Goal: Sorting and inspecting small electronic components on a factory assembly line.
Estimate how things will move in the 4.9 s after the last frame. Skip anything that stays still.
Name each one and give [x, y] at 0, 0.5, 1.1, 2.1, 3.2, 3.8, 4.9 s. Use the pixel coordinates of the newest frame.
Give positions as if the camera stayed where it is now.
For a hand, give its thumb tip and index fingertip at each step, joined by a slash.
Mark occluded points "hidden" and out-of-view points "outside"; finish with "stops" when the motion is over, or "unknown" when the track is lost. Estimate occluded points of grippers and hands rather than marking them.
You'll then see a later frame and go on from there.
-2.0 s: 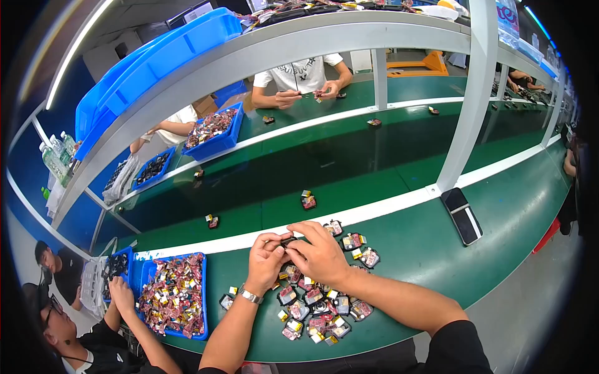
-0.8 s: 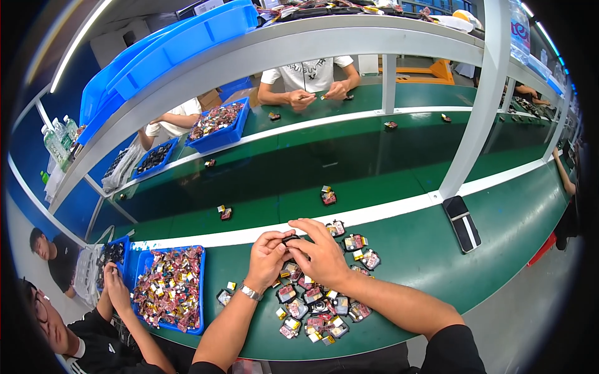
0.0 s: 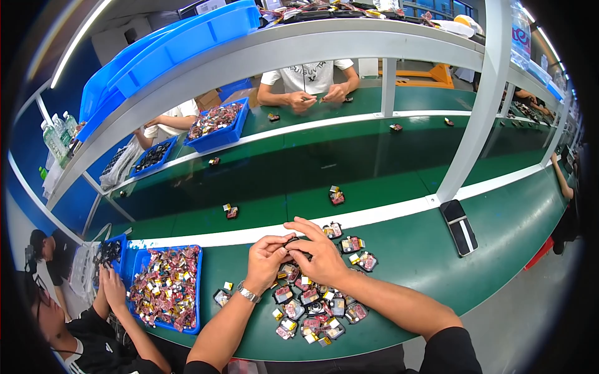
black-cased circuit module with battery: [291, 240] [293, 238] [290, 239] [288, 241] [294, 239] [344, 192] [351, 217]
black-cased circuit module with battery: [337, 196] [337, 196] [337, 196] [337, 196] [337, 196] [337, 196] [282, 263]
left hand: [284, 249]/[283, 240] [282, 248]/[281, 238] [282, 247]/[282, 237] [284, 246]/[284, 235] [281, 245]/[280, 234] [282, 241]/[286, 233] [289, 239]/[304, 239]
right hand: [293, 254]/[287, 247] [295, 252]/[292, 245] [295, 252]/[294, 245] [299, 249]/[296, 242] [294, 250]/[293, 240] [340, 197]/[344, 182] [306, 266]/[289, 229]

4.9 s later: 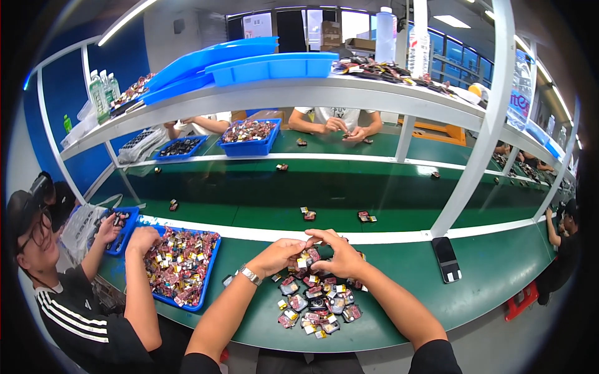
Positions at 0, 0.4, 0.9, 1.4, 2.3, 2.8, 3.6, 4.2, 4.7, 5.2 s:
black-cased circuit module with battery: [310, 246] [307, 246] [312, 247] [316, 250] [318, 249] [319, 247] [317, 247] [321, 246] [354, 208] [361, 221]
black-cased circuit module with battery: [309, 215] [309, 215] [309, 215] [309, 215] [309, 215] [309, 215] [309, 215] [309, 215] [309, 215] [409, 222]
left hand: [303, 243]/[314, 247] [305, 252]/[310, 241] [306, 254]/[312, 245] [308, 259]/[315, 248] [305, 255]/[311, 248] [304, 254]/[308, 244] [304, 253]/[309, 245] [303, 253]/[307, 243] [293, 243]/[296, 238] [297, 246]/[300, 240]
right hand: [315, 266]/[308, 232] [313, 258]/[312, 244] [315, 262]/[317, 256] [316, 263]/[318, 259] [311, 263]/[310, 256] [310, 261]/[307, 253] [312, 257]/[314, 251] [315, 251]/[315, 244] [344, 213]/[349, 208] [367, 216]/[376, 205]

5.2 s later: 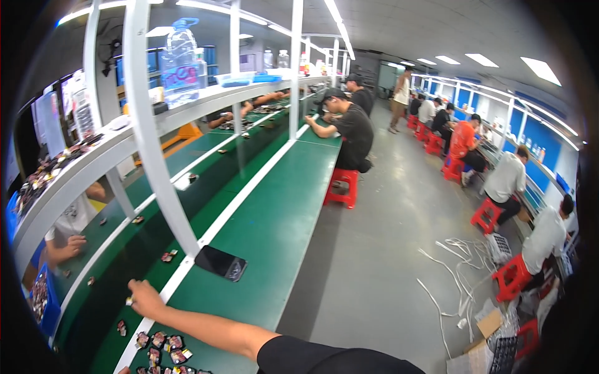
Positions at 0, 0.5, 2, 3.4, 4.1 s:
black-cased circuit module with battery: [131, 299] hidden outside outside outside
left hand: outside/[126, 371] outside/[126, 371] outside/[137, 366] outside/[135, 369] outside/[136, 372]
right hand: [136, 300]/[131, 286] outside/[117, 373] outside/[142, 373] outside outside

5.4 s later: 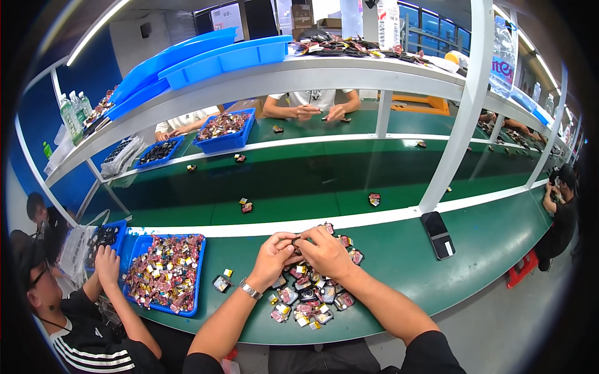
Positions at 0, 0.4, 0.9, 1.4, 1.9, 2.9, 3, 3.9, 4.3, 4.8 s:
black-cased circuit module with battery: [297, 245] [297, 249] [332, 234] [340, 199] [369, 198] stops
black-cased circuit module with battery: hidden hidden hidden [325, 230] [324, 230] [299, 247] [299, 247] [298, 244] stops
left hand: [292, 246]/[294, 237] [295, 247]/[296, 238] [285, 243]/[285, 232] [280, 240]/[283, 234] [279, 240]/[282, 235] [293, 245]/[301, 235] stops
right hand: [303, 250]/[302, 245] [302, 249]/[301, 241] [303, 232]/[303, 226] [344, 193]/[347, 189] [323, 237]/[332, 221] [304, 247]/[302, 239] [304, 247]/[301, 240] [304, 253]/[301, 248] [302, 254]/[301, 249] [297, 252]/[297, 248]

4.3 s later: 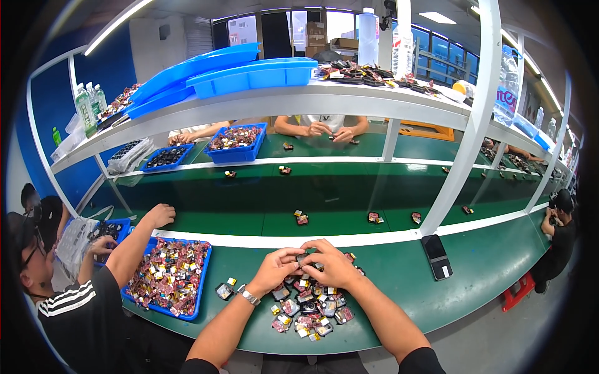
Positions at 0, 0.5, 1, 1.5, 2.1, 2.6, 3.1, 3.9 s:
black-cased circuit module with battery: [304, 259] [303, 257] [302, 257] [302, 256] [302, 257] [301, 257] [301, 258] [321, 229]
left hand: [297, 264]/[303, 251] [295, 261]/[301, 251] [294, 260]/[300, 250] [293, 259]/[298, 249] [294, 259]/[300, 250] [294, 260]/[301, 250] [294, 258]/[300, 252] [284, 253]/[288, 243]
right hand: [307, 268]/[305, 263] [302, 266]/[302, 262] [300, 266]/[297, 259] [302, 265]/[298, 258] [305, 262]/[305, 258] [303, 263]/[303, 258] [302, 261]/[301, 255] [320, 223]/[325, 219]

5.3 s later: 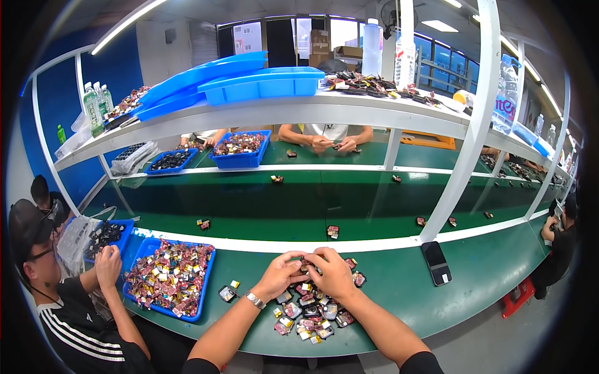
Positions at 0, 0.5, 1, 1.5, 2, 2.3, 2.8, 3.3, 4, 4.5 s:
black-cased circuit module with battery: [305, 266] [306, 265] [313, 261] [321, 266] [327, 263] [327, 262] [329, 261] [337, 259] [320, 259] [314, 262]
right hand: [310, 267]/[309, 257] [311, 270]/[309, 264] [312, 271]/[312, 266] [311, 275]/[310, 270] [306, 274]/[306, 269] [307, 273]/[304, 267] [303, 275]/[300, 266] [305, 273]/[303, 266] [308, 270]/[308, 263] [308, 268]/[308, 261]

